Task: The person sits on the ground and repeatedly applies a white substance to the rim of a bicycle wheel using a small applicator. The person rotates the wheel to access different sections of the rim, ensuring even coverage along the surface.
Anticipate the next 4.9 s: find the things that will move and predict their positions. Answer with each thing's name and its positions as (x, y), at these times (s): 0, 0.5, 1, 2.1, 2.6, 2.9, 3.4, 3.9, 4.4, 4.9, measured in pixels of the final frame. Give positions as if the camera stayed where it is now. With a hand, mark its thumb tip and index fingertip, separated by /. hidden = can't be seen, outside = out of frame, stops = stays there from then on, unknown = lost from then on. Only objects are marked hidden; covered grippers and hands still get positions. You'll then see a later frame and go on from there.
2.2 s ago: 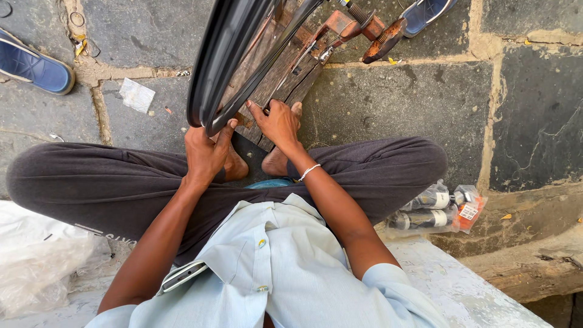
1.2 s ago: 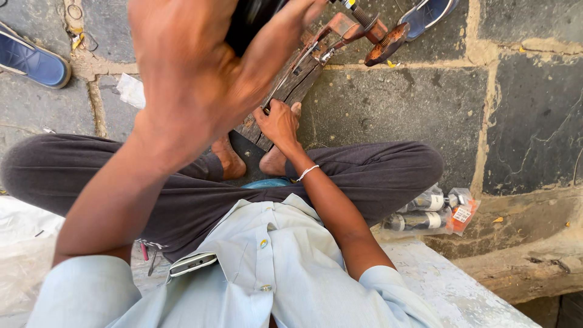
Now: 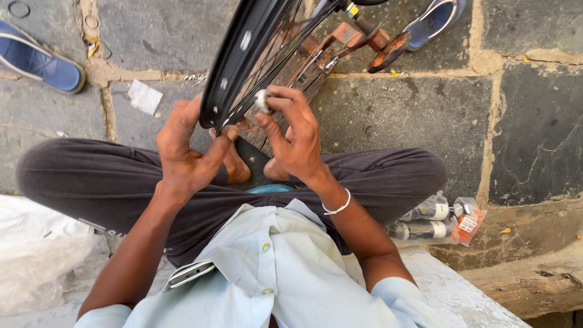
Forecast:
black spoked bicycle wheel: (260, 50) (286, 12) (287, 10) (300, 3) (301, 2) (293, 13) (283, 13) (301, 9) (316, 7) outside
small round silver spoke wrench: (262, 101) hidden hidden (293, 74) (280, 78) (271, 80) (258, 83) (275, 71) (304, 63) (292, 66)
left hand: (234, 127)/(210, 86) (253, 106)/(219, 43) (260, 112)/(233, 61) (219, 66)/(235, 54) (240, 83)/(241, 68) (230, 79)/(234, 92) (222, 77)/(217, 82) (230, 91)/(227, 70) (239, 90)/(233, 75) (250, 94)/(243, 61)
right hand: (262, 117)/(269, 101) (248, 76)/(246, 40) (257, 86)/(247, 44) (259, 93)/(296, 43) (274, 87)/(262, 63) (253, 64)/(247, 70) (252, 94)/(239, 53) (270, 77)/(284, 54) (286, 77)/(309, 51) (258, 103)/(282, 72)

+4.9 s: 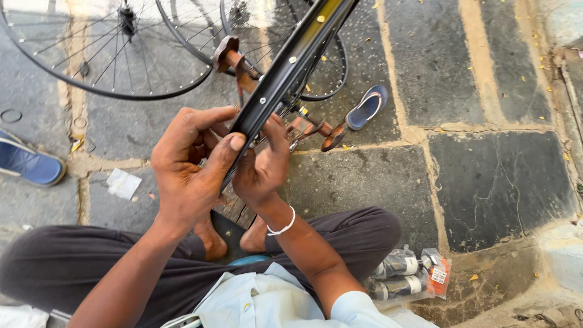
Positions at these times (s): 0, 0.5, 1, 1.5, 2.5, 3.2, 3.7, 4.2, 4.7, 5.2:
black spoked bicycle wheel: (282, 80) (274, 80) (271, 85) (266, 90) (256, 90) (227, 136) (227, 136) (224, 139) (230, 135) (238, 116)
small round silver spoke wrench: (265, 122) (256, 124) (247, 126) (246, 129) (245, 115) (270, 176) (245, 179) (244, 181) stops
left hand: (238, 137)/(233, 117) (222, 132)/(216, 147) (223, 135)/(219, 130) (229, 127)/(228, 106) (230, 109)/(219, 89) (140, 169)/(160, 170) (187, 187)/(190, 188) (219, 191)/(212, 186) (195, 165)/(178, 145) (242, 117)/(235, 104)
right hand: (243, 145)/(259, 124) (241, 123)/(228, 130) (237, 143)/(237, 119) (239, 146)/(251, 118) (238, 126)/(237, 102) (264, 173)/(270, 176) (229, 175)/(249, 181) (229, 176)/(248, 186) (230, 177)/(249, 186) (234, 181)/(250, 187)

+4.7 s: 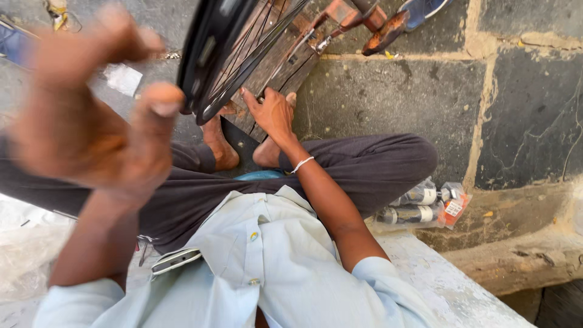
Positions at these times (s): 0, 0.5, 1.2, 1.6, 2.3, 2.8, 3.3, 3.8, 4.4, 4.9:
black spoked bicycle wheel: (235, 46) (248, 8) (232, 43) (239, 35) outside outside outside (303, 8) (240, 6) (209, 1)
small round silver spoke wrench: (261, 99) (261, 103) (260, 100) (228, 104) hidden hidden (265, 33) (266, 42) (345, 23) (265, 97)
left hand: (181, 94)/(150, 56) (256, 12)/outside (221, 111)/(212, 101) (216, 122)/(185, 84) (247, 100)/(211, 26) (245, 113)/(215, 12) (247, 6)/(214, 7) (249, 38)/(238, 26) (136, 85)/(169, 61) (206, 72)/(205, 60)
right hand: (241, 93)/(264, 106) (247, 98)/(265, 107) (242, 92)/(265, 105) (232, 117)/(239, 94) (227, 54)/(238, 12) (238, 81)/(255, 41) (262, 53)/(288, 10) (264, 52)/(262, 1) (338, 51)/(333, 39) (262, 108)/(267, 100)

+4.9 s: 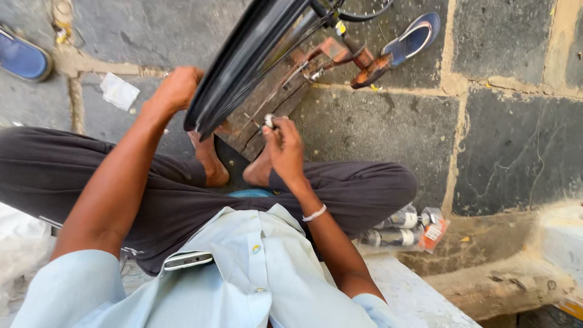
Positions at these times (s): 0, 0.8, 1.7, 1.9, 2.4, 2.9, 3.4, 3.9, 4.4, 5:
black spoked bicycle wheel: (253, 53) (253, 53) (253, 53) (253, 53) (253, 53) (253, 53) (312, 26) (320, 33) (317, 38) (315, 32)
small round silver spoke wrench: (270, 121) (243, 116) (221, 138) (224, 134) (263, 131) (250, 97) (269, 96) (290, 95) (315, 94) hidden
left hand: (212, 93)/(211, 81) (223, 91)/(212, 87) (229, 90)/(213, 87) (227, 90)/(213, 87) (217, 81)/(204, 85) (180, 48)/(189, 31) (270, 130)/(257, 90) (278, 147)/(257, 74) (190, 147)/(210, 70) (243, 110)/(233, 98)
right hand: (267, 131)/(271, 124) (238, 128)/(243, 118) (211, 135)/(223, 135) (215, 132)/(227, 133) (252, 136)/(258, 133) (247, 117)/(249, 87) (261, 115)/(260, 66) (255, 87)/(282, 67) (303, 104)/(322, 78) (254, 127)/(247, 78)

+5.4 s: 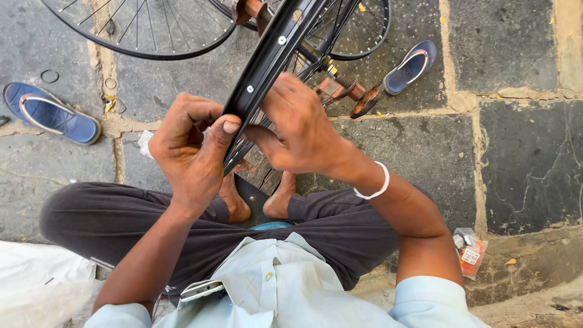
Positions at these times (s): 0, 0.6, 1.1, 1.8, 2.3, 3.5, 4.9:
black spoked bicycle wheel: (282, 55) (277, 59) (280, 60) (275, 62) (270, 78) (245, 104) (251, 92)
small round silver spoke wrench: hidden (265, 108) (267, 95) (260, 105) (267, 94) (266, 149) (269, 150)
left hand: (234, 120)/(227, 117) (221, 126)/(218, 103) (240, 93)/(224, 96) (239, 99)/(235, 95) (248, 86)/(242, 66) (237, 162)/(235, 156) (239, 139)/(221, 126)
right hand: (248, 129)/(242, 103) (264, 121)/(273, 106) (268, 110)/(270, 77) (248, 99)/(256, 83) (267, 96)/(276, 82) (249, 144)/(270, 154) (253, 145)/(272, 155)

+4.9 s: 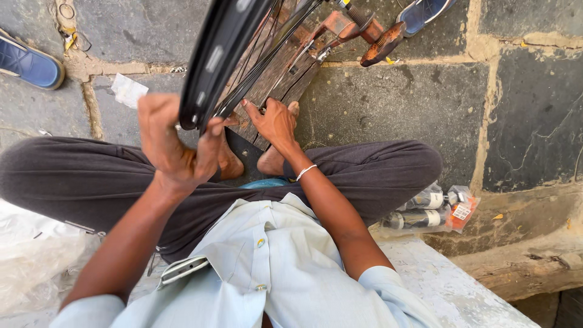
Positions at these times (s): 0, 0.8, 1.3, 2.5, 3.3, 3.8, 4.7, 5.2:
black spoked bicycle wheel: (237, 50) (245, 39) (269, 1) (287, 2) outside (266, 2) (257, 20) (226, 51)
small round silver spoke wrench: (262, 109) (238, 105) hidden (265, 104) (258, 75) (235, 105) (308, 36) (271, 113)
left hand: (223, 114)/(199, 98) (218, 131)/(192, 103) (241, 134)/(201, 82) (239, 135)/(201, 87) (202, 115)/(174, 79) (201, 113)/(185, 62) (193, 92)/(172, 45) (122, 99)/(146, 103)
right hand: (244, 104)/(266, 115) (243, 119)/(252, 100) (230, 111)/(208, 65) (217, 86)/(225, 50) (240, 108)/(265, 69) (214, 102)/(249, 84) (311, 74)/(311, 45) (249, 115)/(276, 110)

